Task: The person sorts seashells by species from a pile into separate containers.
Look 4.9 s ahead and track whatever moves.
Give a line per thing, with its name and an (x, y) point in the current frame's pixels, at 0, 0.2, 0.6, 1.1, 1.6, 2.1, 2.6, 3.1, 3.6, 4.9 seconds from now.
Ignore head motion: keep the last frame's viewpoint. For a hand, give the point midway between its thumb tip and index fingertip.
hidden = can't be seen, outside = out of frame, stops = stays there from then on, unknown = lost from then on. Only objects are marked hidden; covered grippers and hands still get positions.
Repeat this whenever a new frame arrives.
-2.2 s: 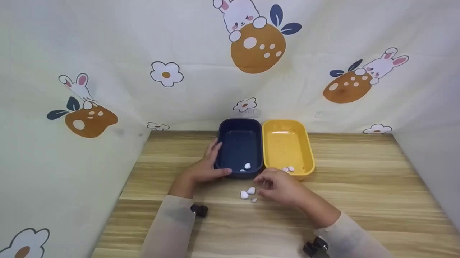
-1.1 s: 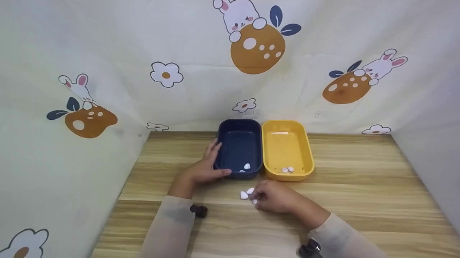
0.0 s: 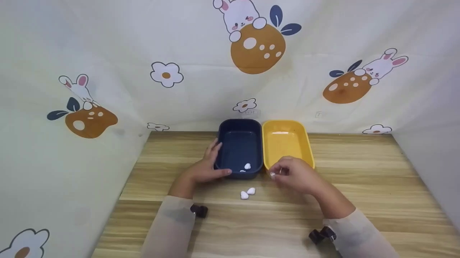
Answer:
small grayish-white seashell: (272, 175) (277, 170) (289, 161) (295, 156) (284, 167) stops
white oval seashell: (251, 191) (251, 191) (251, 191) (251, 191) (251, 191) (251, 191) (251, 191) (251, 191) (251, 190) (249, 177)
right hand: (268, 178) (273, 174) (285, 165) (291, 160) (290, 159) (269, 166) (249, 174) (247, 184) (247, 194) (247, 181)

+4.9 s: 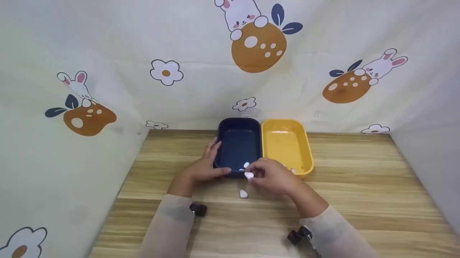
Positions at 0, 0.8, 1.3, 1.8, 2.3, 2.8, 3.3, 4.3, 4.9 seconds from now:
white oval seashell: (249, 176) (245, 157) (236, 169) stops
white triangular seashell: (243, 193) (243, 193) (243, 193) (243, 193) (243, 193) (243, 193) (243, 194) (244, 187) (246, 179)
right hand: (246, 180) (241, 160) (242, 161) (242, 170) (246, 181) (239, 193) (240, 198) (241, 193) (243, 183)

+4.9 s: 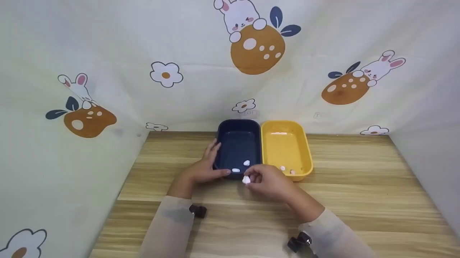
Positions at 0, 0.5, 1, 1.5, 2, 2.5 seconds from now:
white triangular seashell: (246, 180) (248, 165) (248, 155) (242, 169) stops
right hand: (243, 184) (244, 169) (244, 159) (245, 159) (250, 159) (264, 154)

